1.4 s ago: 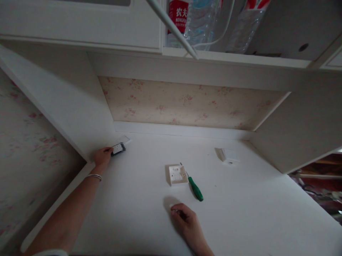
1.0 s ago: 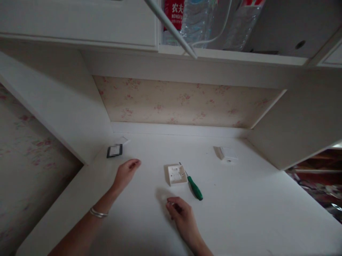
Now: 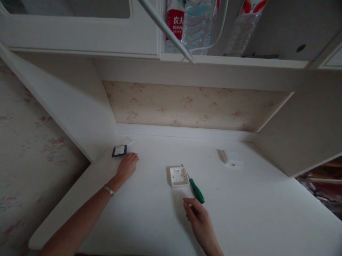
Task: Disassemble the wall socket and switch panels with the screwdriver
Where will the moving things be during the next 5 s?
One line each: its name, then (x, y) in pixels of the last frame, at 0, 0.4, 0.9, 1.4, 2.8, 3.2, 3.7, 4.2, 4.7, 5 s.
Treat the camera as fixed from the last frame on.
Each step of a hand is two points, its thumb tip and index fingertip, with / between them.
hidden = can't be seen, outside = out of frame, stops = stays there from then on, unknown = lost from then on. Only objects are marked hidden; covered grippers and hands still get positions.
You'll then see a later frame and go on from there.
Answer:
black-framed white socket module: (120, 150) (120, 150) (114, 143) (113, 146) (113, 146) (113, 146) (114, 144) stops
white plastic back box: (179, 176) (179, 176) (179, 176) (179, 176) (135, 139) stops
left hand: (138, 162)/(141, 163) (127, 150)/(130, 149) (120, 149)/(125, 148) (138, 156)/(141, 154) (133, 144)/(135, 144) (129, 146)/(129, 145) (116, 153)/(116, 150) (128, 157)/(129, 152) (153, 204)/(153, 197) (154, 206)/(155, 199)
right hand: (185, 204)/(182, 202) (189, 209)/(185, 209) (187, 209)/(183, 209) (186, 210)/(182, 210) (194, 195)/(195, 186) (194, 195)/(195, 186) (194, 196)/(196, 186) (208, 184)/(208, 180) (227, 159)/(243, 156) (227, 160)/(242, 157)

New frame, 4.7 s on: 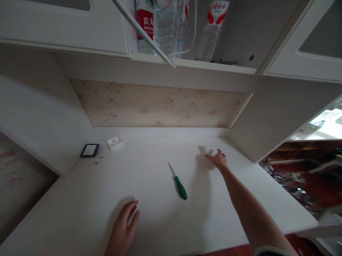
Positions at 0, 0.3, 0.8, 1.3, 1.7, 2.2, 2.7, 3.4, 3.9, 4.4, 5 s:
wall switch unit with black core: (212, 151) (212, 151) (202, 152) (159, 175) (155, 180) stops
white switch cover frame: (213, 150) (212, 150) (203, 151) (159, 174) (154, 179) stops
white switch rocker: hidden hidden hidden (162, 172) (158, 178) stops
white switch rocker: hidden hidden hidden (156, 175) (152, 179) stops
left hand: (136, 210)/(136, 202) (137, 212)/(139, 204) (142, 209)/(144, 201) (156, 193)/(147, 172) (151, 193)/(149, 173) (152, 193)/(150, 173) (151, 195)/(148, 173) stops
right hand: (207, 154)/(219, 150) (206, 155)/(219, 150) (199, 155)/(211, 151) (159, 188)/(168, 171) (158, 193)/(164, 179) (163, 189)/(164, 179) (163, 191)/(162, 181) (163, 190)/(162, 182) (163, 190)/(163, 182) stops

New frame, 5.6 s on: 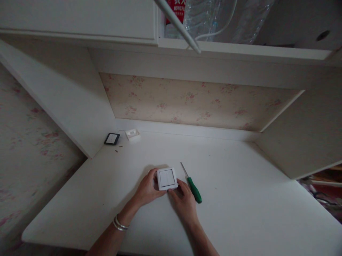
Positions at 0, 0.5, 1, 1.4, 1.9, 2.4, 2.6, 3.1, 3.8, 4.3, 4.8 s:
green-handled screwdriver: (192, 185) (192, 185) (192, 185) (192, 185) (190, 184) (199, 180) (200, 173) (198, 179) (199, 176) (201, 186) (200, 187)
white switch cover frame: (167, 178) (150, 157) (138, 139) (141, 139) stops
left hand: (165, 190)/(160, 170) (152, 167)/(142, 154) (142, 145)/(134, 139) (144, 145)/(134, 137) (162, 185)/(160, 167) (163, 189)/(160, 168) (163, 192)/(161, 170) (169, 193)/(170, 173) (171, 193)/(175, 175) stops
right hand: (173, 190)/(176, 180) (175, 189)/(176, 181) (175, 188)/(175, 181) (174, 187)/(175, 181) (186, 188)/(187, 182) (200, 182)/(203, 177) (207, 174)/(214, 169) (201, 176)/(205, 173) (203, 165)/(206, 176) (209, 179)/(210, 192) (210, 179)/(209, 193)

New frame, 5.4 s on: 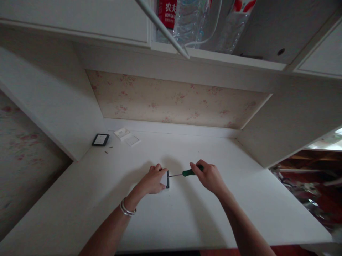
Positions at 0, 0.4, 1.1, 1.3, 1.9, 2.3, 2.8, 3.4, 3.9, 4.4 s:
green-handled screwdriver: (188, 172) (191, 180) (188, 175) (190, 173) (194, 178) (188, 178) (184, 178) (183, 179) (183, 180) (189, 182)
white switch rocker: (165, 178) (165, 179) (165, 179) (165, 179) (165, 177) (158, 170) (150, 163) (141, 155) stops
white switch rocker: hidden hidden hidden hidden hidden (157, 178) (157, 178) (156, 178) (156, 178) (148, 167)
left hand: (164, 188)/(168, 172) (164, 188)/(168, 173) (164, 188)/(169, 172) (165, 188)/(169, 172) (166, 185)/(168, 171) (145, 165)/(143, 155) (146, 162)/(148, 154) (159, 189)/(161, 172) (158, 188)/(161, 172) (151, 172)/(150, 161)
right hand: (192, 165)/(195, 172) (197, 172)/(199, 184) (190, 169)/(195, 173) (194, 163)/(198, 173) (202, 169)/(201, 179) (196, 170)/(196, 177) (190, 170)/(191, 177) (189, 171)/(190, 179) (191, 174)/(190, 183) (199, 175)/(197, 183)

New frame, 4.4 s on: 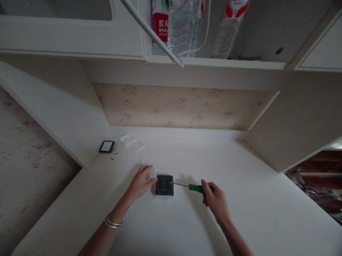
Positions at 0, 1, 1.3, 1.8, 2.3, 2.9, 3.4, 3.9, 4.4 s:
green-handled screwdriver: (193, 188) (199, 195) (198, 196) (203, 187) (192, 174) (177, 171) (174, 172) (170, 167) (172, 168)
white switch rocker: (152, 172) (137, 151) (132, 149) hidden hidden hidden hidden hidden hidden
left hand: (155, 178)/(154, 166) (144, 154)/(143, 147) (138, 154)/(136, 148) (142, 159)/(143, 154) (162, 196)/(160, 174) stops
right hand: (203, 181)/(202, 190) (209, 190)/(207, 199) (209, 191)/(207, 199) (213, 183)/(214, 184) (198, 160)/(199, 162) (179, 154)/(177, 164) (175, 155)/(174, 166) (165, 158)/(171, 157) (170, 169)/(171, 163)

